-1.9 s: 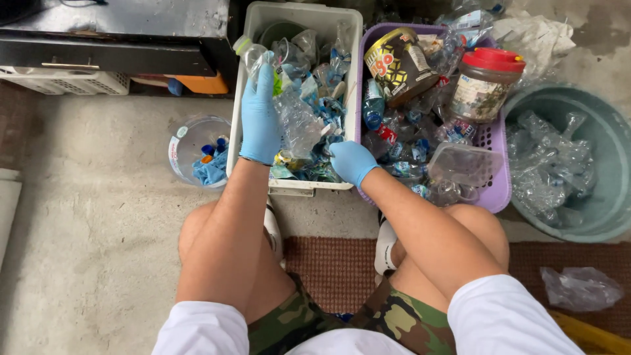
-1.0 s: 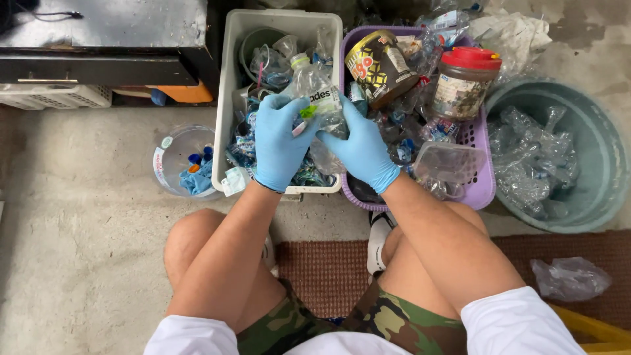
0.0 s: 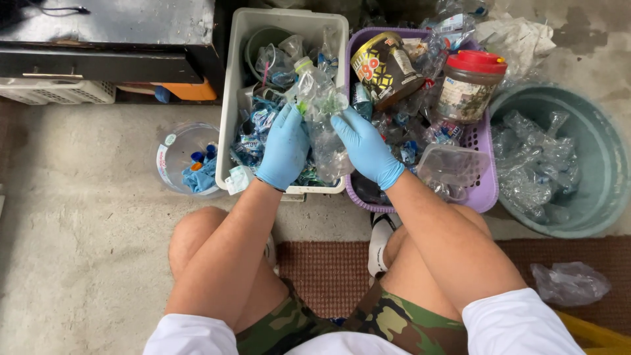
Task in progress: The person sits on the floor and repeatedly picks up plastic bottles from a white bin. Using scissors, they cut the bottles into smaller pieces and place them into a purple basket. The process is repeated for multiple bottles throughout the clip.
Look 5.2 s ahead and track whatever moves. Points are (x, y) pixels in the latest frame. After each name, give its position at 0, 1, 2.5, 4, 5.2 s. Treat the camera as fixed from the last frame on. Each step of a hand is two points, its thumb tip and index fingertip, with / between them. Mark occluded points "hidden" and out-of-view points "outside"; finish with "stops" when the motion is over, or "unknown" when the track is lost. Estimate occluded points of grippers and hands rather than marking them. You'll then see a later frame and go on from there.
clear bottle with pale green neck: (322, 116) (321, 108) (322, 121) (329, 134) (353, 113)
green and white bottle label: (317, 105) (319, 101) (321, 118) (327, 126) (327, 120)
left hand: (307, 94)/(311, 89) (314, 108)/(313, 114) (316, 114)/(314, 122) (321, 115)/(316, 138) (329, 111)/(334, 104)
right hand: (330, 115)/(328, 102) (309, 145)/(331, 92) (316, 137)/(320, 132) (326, 147)/(329, 148) (351, 103)/(351, 85)

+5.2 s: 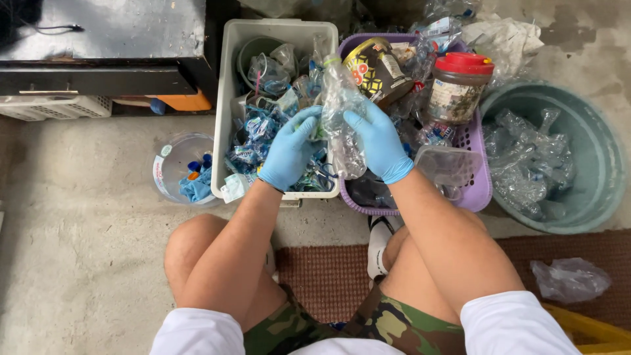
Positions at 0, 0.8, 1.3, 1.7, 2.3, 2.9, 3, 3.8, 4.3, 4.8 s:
clear bottle with pale green neck: (342, 118) (331, 146) (372, 101) (541, 94) (537, 183) (517, 160) hidden hidden hidden hidden
green and white bottle label: (319, 126) (308, 112) (309, 111) (309, 111) (309, 111) (309, 111) (309, 111) (309, 111) (309, 111) hidden
clear bottle with blue neck ring: hidden hidden hidden hidden hidden hidden hidden (414, 122) (430, 116) (371, 138)
left hand: (318, 117)/(323, 110) (326, 107)/(317, 94) (331, 82)/(323, 79) (373, 153)/(370, 139) (380, 173)/(375, 161) (378, 193)/(374, 181) (376, 199)/(374, 187) (365, 198)/(362, 180) (374, 183)/(370, 165) (348, 168)/(357, 98)
right hand: (339, 109)/(339, 92) (324, 136)/(321, 116) (375, 139)/(391, 108) (539, 124)/(540, 118) (539, 191)/(544, 210) (537, 159)/(538, 162) (523, 146)/(523, 146) (415, 132)/(427, 132) (434, 110)/(439, 121) (365, 114)/(364, 109)

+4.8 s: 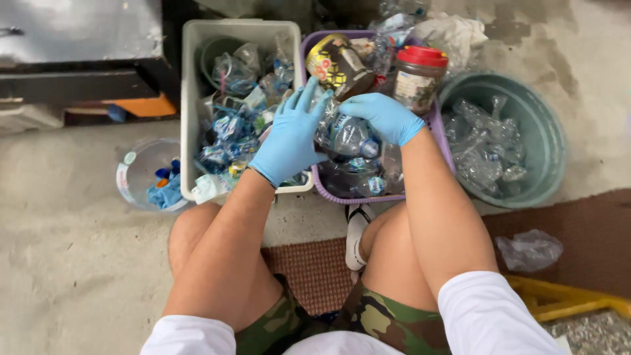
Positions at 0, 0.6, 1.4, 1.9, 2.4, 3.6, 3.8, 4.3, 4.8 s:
clear bottle with blue neck ring: (345, 133) (239, 111) (235, 80) (278, 87) (263, 108) (246, 100) (249, 103) (253, 103) (255, 103)
blue bottle label: (340, 128) (240, 98) (223, 69) (272, 74) (246, 87) (235, 83) (243, 89) (251, 92) (252, 95)
scissors with dark blue handles: hidden hidden (317, 132) (333, 111) (304, 123) (311, 136) (310, 136) (307, 145) (302, 141)
left hand: (326, 162)/(329, 95) (223, 104)/(224, 87) (185, 75)/(234, 55) (248, 63)/(305, 58) (214, 84)/(264, 75) (211, 77)/(265, 77) (216, 76)/(251, 77) (220, 81)/(245, 79) (227, 83)/(250, 78)
right hand: (338, 110)/(337, 105) (274, 140)/(265, 148) (317, 148)/(310, 129) (333, 128)/(328, 99) (308, 124)/(308, 112) (313, 141)/(304, 138) (310, 143)/(302, 140) (310, 158)/(303, 151) (302, 156)/(298, 148)

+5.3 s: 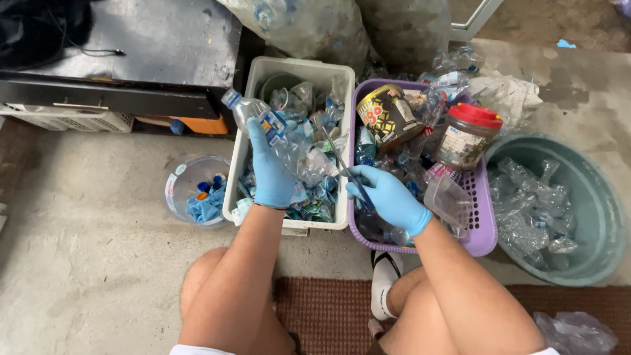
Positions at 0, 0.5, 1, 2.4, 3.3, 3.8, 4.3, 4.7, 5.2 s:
clear bottle with blue neck ring: (281, 138) (291, 135) (339, 156) (351, 157) (343, 149) (341, 143) (340, 152) (351, 151) (370, 143)
blue bottle label: (271, 126) (289, 121) (339, 152) (330, 159) (328, 148) (330, 165) (313, 152) (281, 140) hidden
left hand: (246, 120)/(277, 115) (275, 115)/(289, 112) (343, 145)/(336, 151) (337, 149)/(323, 141) (335, 151)/(329, 147) (337, 149)/(331, 148) (323, 149)/(324, 150) (286, 142)/(272, 142) (349, 172)/(347, 167)
right hand: (347, 185)/(345, 175) (327, 204)/(326, 197) (343, 161)/(347, 137) (346, 169)/(348, 146) (342, 172)/(349, 142) (326, 174)/(339, 146) (344, 166)/(343, 150) (357, 161)/(356, 150) (373, 151)/(377, 146)

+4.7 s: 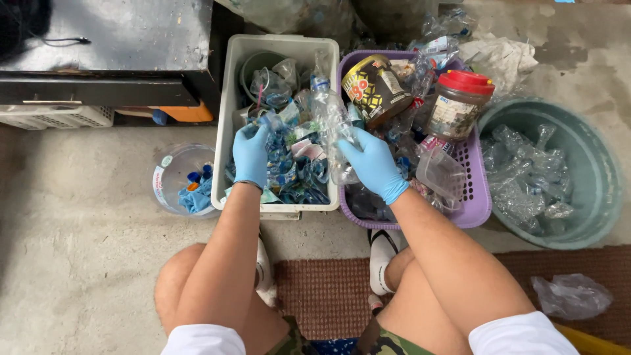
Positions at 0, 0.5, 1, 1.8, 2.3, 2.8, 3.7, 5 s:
clear bottle with blue neck ring: (333, 128) (354, 119) (484, 121) (538, 197) (556, 192) hidden hidden hidden
clear bottle with blue label: hidden hidden (385, 208) (385, 208) (385, 208) (377, 210) (392, 188) (325, 123)
left hand: (269, 123)/(255, 125) (335, 151)/(334, 146) (365, 245)/(363, 229) (377, 242)/(373, 231) (381, 244)/(374, 231) (373, 240)/(364, 229) (347, 190)/(346, 176) (322, 163)/(311, 139)
right hand: (342, 139)/(342, 127) (359, 127)/(364, 122) (480, 126)/(479, 127) (518, 192)/(525, 205) (469, 165)/(467, 164) (392, 219)/(395, 203) (389, 205)/(395, 183) (323, 104)/(329, 88)

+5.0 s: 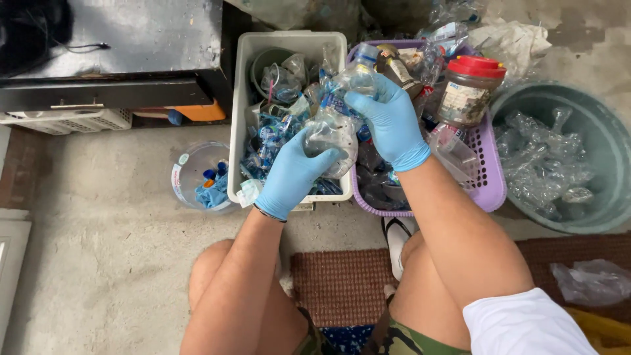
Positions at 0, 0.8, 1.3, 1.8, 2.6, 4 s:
clear bottle with blue label: (343, 110) (347, 134) (346, 132) (337, 123) (324, 120) (321, 117)
left hand: (342, 150)/(330, 128) (327, 129)/(308, 127) (311, 126)/(314, 132) (313, 123)/(312, 130) (307, 124)/(306, 120) (302, 119)/(301, 127)
right hand: (341, 92)/(346, 77) (338, 117)/(342, 101) (336, 118)/(342, 100) (343, 108)/(340, 96) (332, 133)/(331, 105) (340, 115)/(336, 98)

